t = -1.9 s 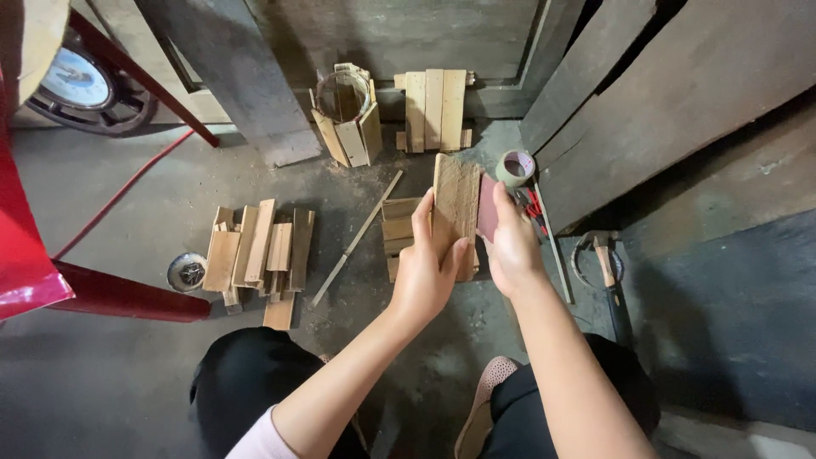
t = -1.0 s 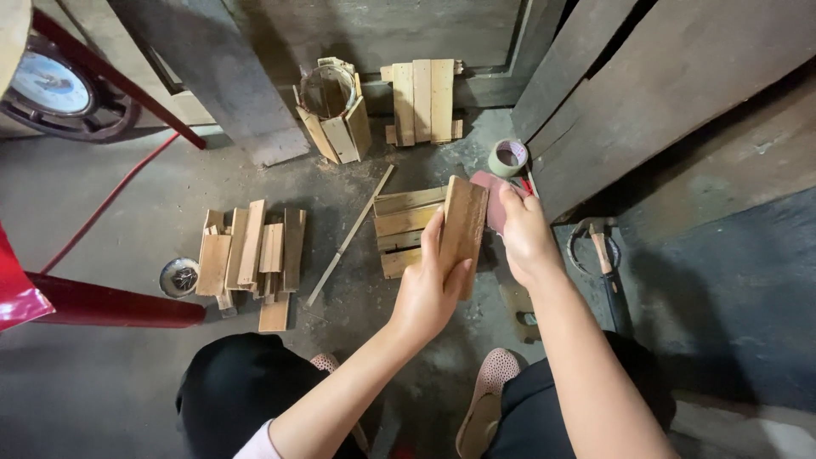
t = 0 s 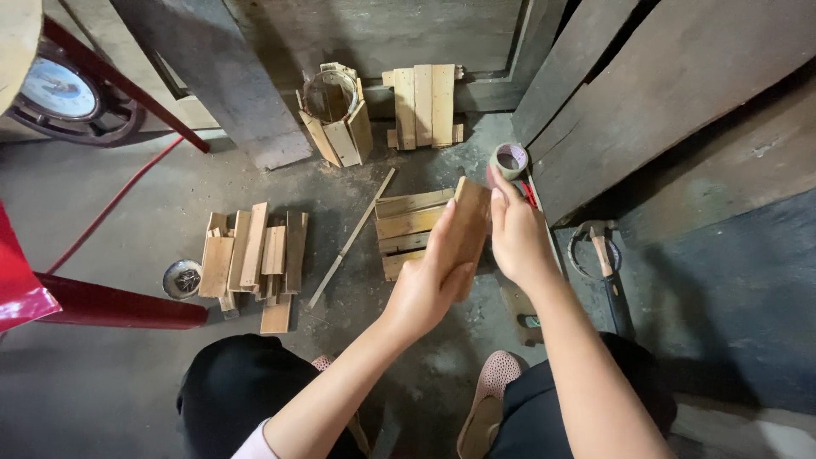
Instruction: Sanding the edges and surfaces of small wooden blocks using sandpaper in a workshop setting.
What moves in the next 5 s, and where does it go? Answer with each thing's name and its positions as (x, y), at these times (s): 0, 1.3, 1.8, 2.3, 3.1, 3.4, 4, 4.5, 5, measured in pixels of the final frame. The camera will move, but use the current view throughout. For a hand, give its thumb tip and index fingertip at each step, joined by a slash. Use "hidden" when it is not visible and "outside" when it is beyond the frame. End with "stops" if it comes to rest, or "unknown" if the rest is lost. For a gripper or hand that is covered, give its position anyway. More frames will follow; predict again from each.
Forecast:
short wide wooden block: (467, 235) (462, 230) (436, 222) (448, 230) (448, 232) (444, 230) (450, 226) (450, 233) (454, 237)
maroon sandpaper piece: (491, 198) (507, 205) (467, 191) (499, 194) (481, 189) (472, 191) (498, 205) (496, 207) (486, 196)
left hand: (468, 268)/(451, 201) (464, 253)/(440, 193) (443, 240)/(421, 188) (445, 255)/(429, 196) (448, 252)/(432, 185) (448, 254)/(430, 190) (466, 259)/(428, 190) (466, 268)/(436, 201) (461, 262)/(453, 205)
right hand: (496, 191)/(490, 164) (516, 177)/(512, 180) (465, 215)/(455, 175) (512, 177)/(496, 160) (484, 204)/(477, 169) (476, 204)/(473, 166) (513, 181)/(502, 184) (511, 178)/(498, 182) (485, 193)/(475, 166)

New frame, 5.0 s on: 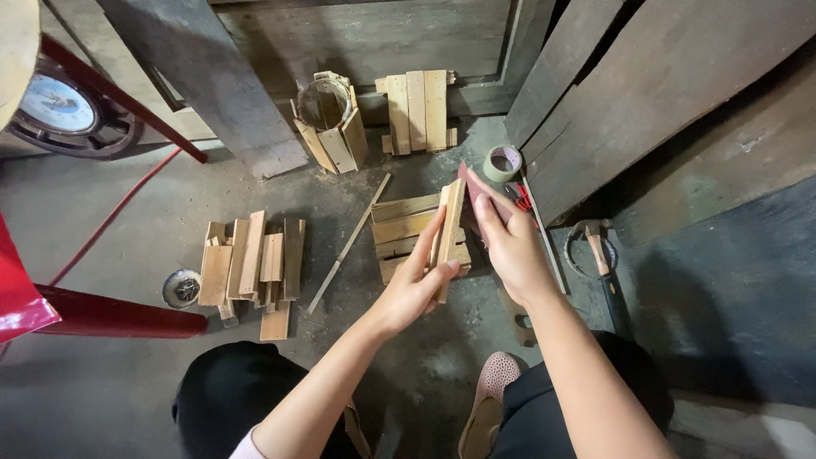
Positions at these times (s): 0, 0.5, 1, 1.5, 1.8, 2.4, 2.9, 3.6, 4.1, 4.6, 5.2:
short wide wooden block: (447, 237) (450, 240) (445, 245) (446, 242) (442, 238) (449, 246) (448, 242) (411, 198) (187, 257) (241, 302) (320, 293)
maroon sandpaper piece: (477, 196) (470, 188) (461, 189) (463, 186) (459, 185) (466, 185) (466, 184) (549, 147) hidden hidden (452, 251)
left hand: (455, 262)/(446, 207) (450, 259)/(449, 212) (447, 263)/(448, 221) (445, 257)/(450, 216) (441, 253)/(444, 214) (449, 260)/(453, 220) (447, 257)/(450, 217) (416, 220)/(410, 185) (191, 276)/(182, 243) (238, 310)/(253, 307) (314, 306)/(322, 303)
right hand: (476, 193)/(466, 167) (472, 196)/(463, 164) (467, 211)/(464, 176) (470, 208)/(468, 174) (466, 207)/(463, 175) (472, 205)/(468, 171) (472, 207)/(469, 175) (558, 168)/(561, 134) (672, 388)/(673, 405) (556, 351)/(551, 361) (457, 235)/(447, 234)

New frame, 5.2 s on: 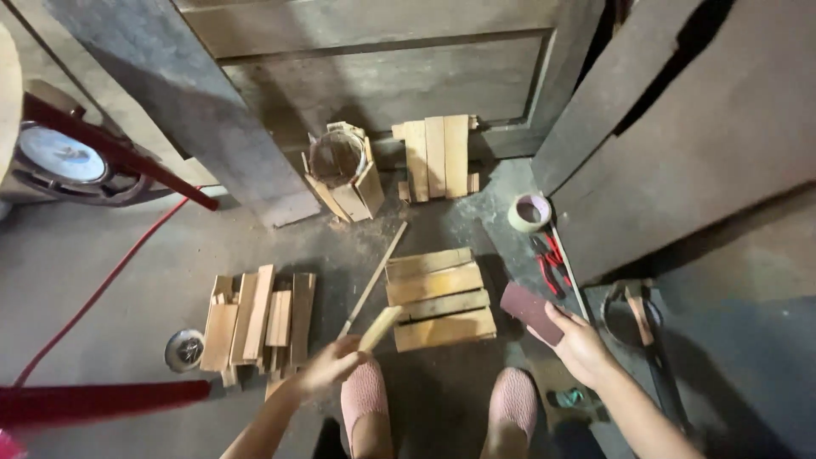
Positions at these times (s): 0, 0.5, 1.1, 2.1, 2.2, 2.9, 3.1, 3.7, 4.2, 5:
short wide wooden block: (374, 335) (416, 296) (429, 284) (381, 279) (373, 282) (365, 259) stops
maroon sandpaper piece: (532, 312) (511, 288) (501, 292) (501, 315) (478, 337) (407, 307) stops
long pale wooden slat: (259, 312) (259, 312) (259, 312) (259, 312) (259, 312) (259, 312) (259, 312) (291, 258) (288, 264) (469, 278)
left hand: (367, 354)/(372, 345) (406, 306)/(399, 293) (427, 302)/(425, 296) (386, 298)/(374, 287) (382, 295)/(361, 287) (327, 288)/(321, 287) (290, 288)/(282, 281) (293, 279)/(278, 287) (282, 289)/(268, 295) (418, 286)/(413, 277)
right hand: (550, 304)/(534, 296) (522, 276)/(513, 270) (515, 282)/(512, 269) (514, 313)/(506, 306) (488, 328)/(479, 326) (492, 350)/(481, 339) (533, 357)/(520, 349) (557, 358)/(547, 354) (554, 351)/(542, 346) (507, 345)/(493, 344)

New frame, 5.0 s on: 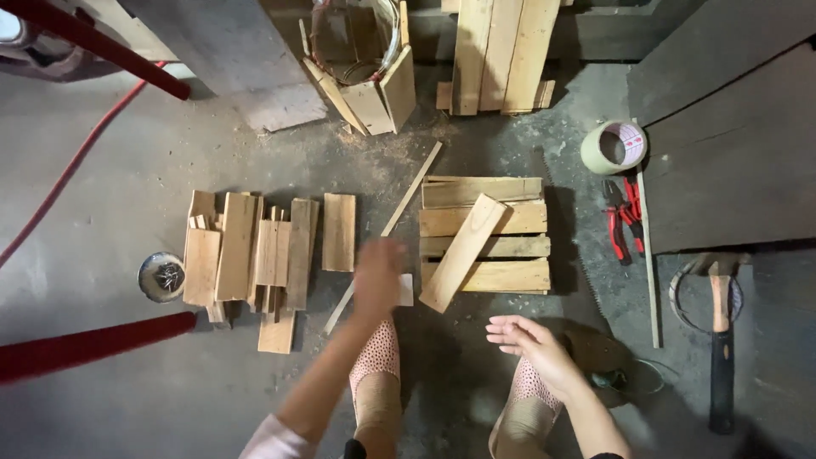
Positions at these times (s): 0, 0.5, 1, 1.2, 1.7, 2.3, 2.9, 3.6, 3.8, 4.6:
maroon sandpaper piece: (400, 289) (369, 279) (498, 301) (516, 302) (525, 283) (537, 277) (561, 275) (556, 270) (565, 271) (682, 374)
long pale wooden slat: (462, 252) (462, 252) (462, 252) (462, 252) (464, 245) (468, 249) (473, 267) (485, 314) (480, 309) (498, 446)
left hand: (404, 259)/(399, 247) (343, 282)/(341, 275) (468, 302)/(461, 310) (454, 292)/(437, 283) (463, 299)/(429, 269) (462, 293)/(444, 281) (462, 293)/(457, 282) (485, 330)/(489, 285) (475, 320)/(483, 278) outside/(516, 341)
right hand: (506, 326)/(491, 323) (519, 330)/(503, 327) (499, 330)/(497, 307) (508, 320)/(509, 305) (520, 323)/(524, 282) (533, 304)/(533, 291) (567, 282)/(569, 273) (545, 282)/(554, 278) (560, 285)/(569, 280) (659, 375)/(694, 376)

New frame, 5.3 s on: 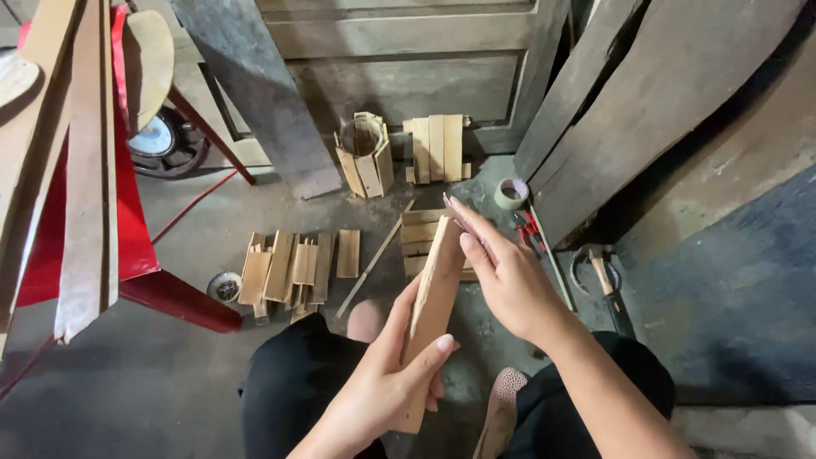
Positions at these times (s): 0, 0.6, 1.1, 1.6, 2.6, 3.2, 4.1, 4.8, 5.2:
maroon sandpaper piece: (462, 223) (474, 223) (483, 213) (473, 213) (459, 217) (466, 228) (464, 228) (467, 227) (460, 232)
long pale wooden slat: (431, 321) (435, 317) (447, 310) (431, 316) (422, 313) (427, 314) (424, 316) stops
left hand: (450, 337)/(434, 273) (452, 320)/(448, 273) (444, 302)/(457, 270) (430, 306)/(446, 275) (421, 308)/(435, 273) (427, 310)/(438, 275) (421, 309)/(432, 275) (428, 314)/(441, 281) (428, 312)/(437, 277)
right hand: (463, 242)/(449, 202) (471, 233)/(465, 191) (484, 231)/(481, 185) (465, 224)/(467, 177) (455, 233)/(457, 184) (465, 245)/(465, 197) (457, 247)/(464, 201) (458, 243)/(472, 198) (447, 256)/(464, 203)

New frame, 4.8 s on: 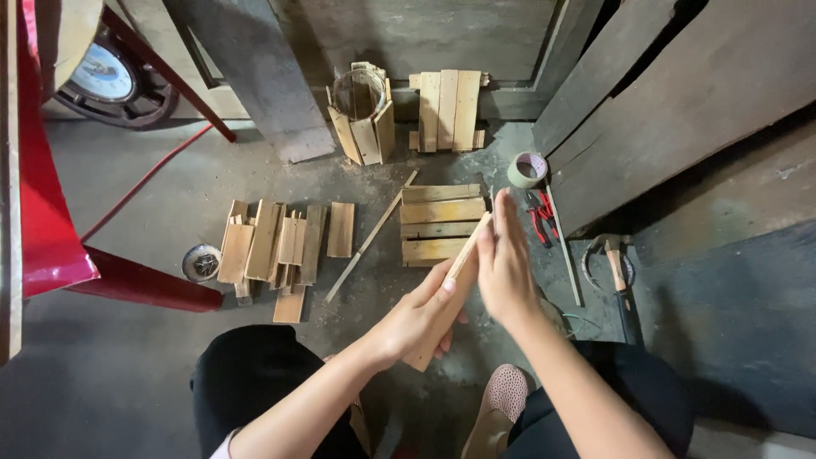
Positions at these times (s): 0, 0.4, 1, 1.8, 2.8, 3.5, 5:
maroon sandpaper piece: (493, 213) (487, 214) (503, 203) (501, 228) (501, 217) (538, 206) (502, 208)
long pale wooden slat: (449, 291) (445, 287) (449, 277) (458, 266) (467, 295) (475, 258) (466, 260)
left hand: (452, 279)/(464, 258) (453, 276)/(461, 254) (447, 269)/(456, 253) (462, 304)/(467, 257) (450, 268)/(493, 324) (468, 294)/(470, 243) (464, 280)/(467, 252)
right hand: (485, 224)/(500, 190) (474, 233)/(494, 192) (501, 224)/(512, 198) (505, 215)/(495, 215) (522, 217)/(492, 199) (558, 200)/(538, 172) (494, 216)/(506, 183)

